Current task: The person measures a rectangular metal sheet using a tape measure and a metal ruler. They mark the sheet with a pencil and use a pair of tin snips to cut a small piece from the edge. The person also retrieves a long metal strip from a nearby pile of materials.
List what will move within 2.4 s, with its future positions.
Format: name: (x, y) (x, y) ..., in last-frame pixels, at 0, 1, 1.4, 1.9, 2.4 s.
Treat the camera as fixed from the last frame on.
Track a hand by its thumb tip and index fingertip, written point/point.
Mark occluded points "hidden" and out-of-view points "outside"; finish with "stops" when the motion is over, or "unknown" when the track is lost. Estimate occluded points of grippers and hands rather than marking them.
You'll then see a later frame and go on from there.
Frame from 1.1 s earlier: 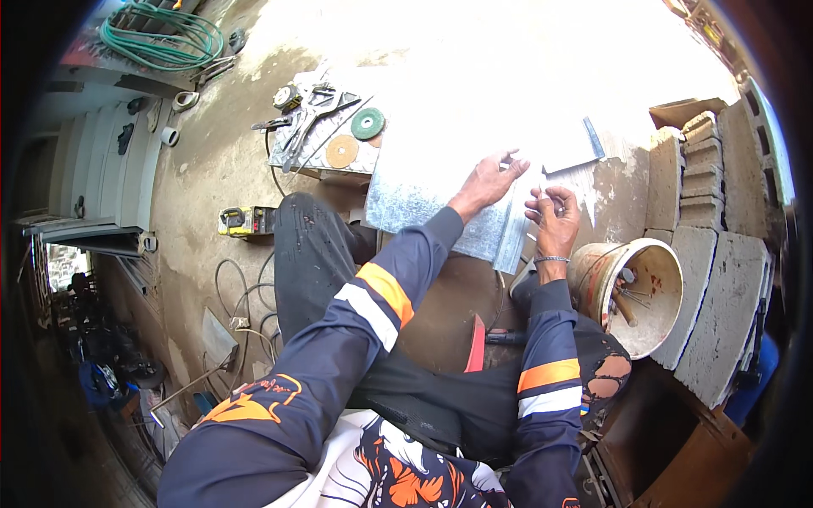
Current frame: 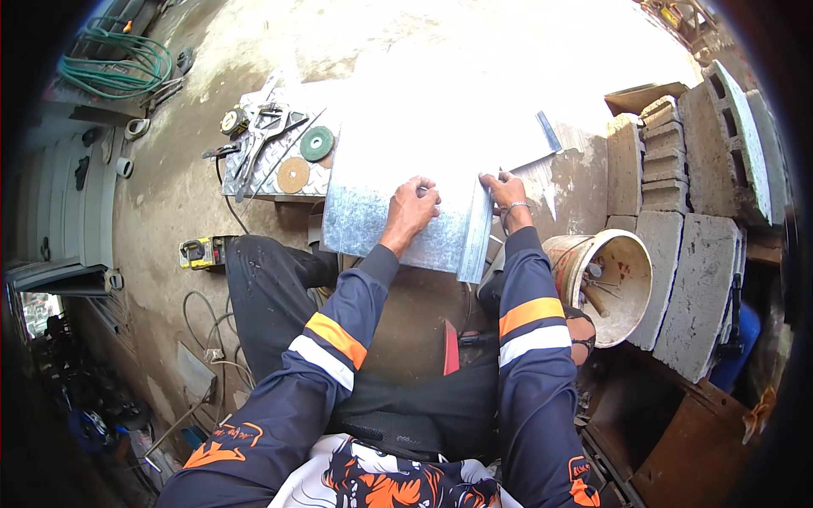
green marking pencil: (422, 192) (461, 110) (473, 86) (473, 84) (470, 102)
left hand: (434, 192)/(432, 188) (473, 72)/(472, 67) (478, 68)/(477, 65) (475, 68)/(477, 66) (471, 100)/(472, 98)

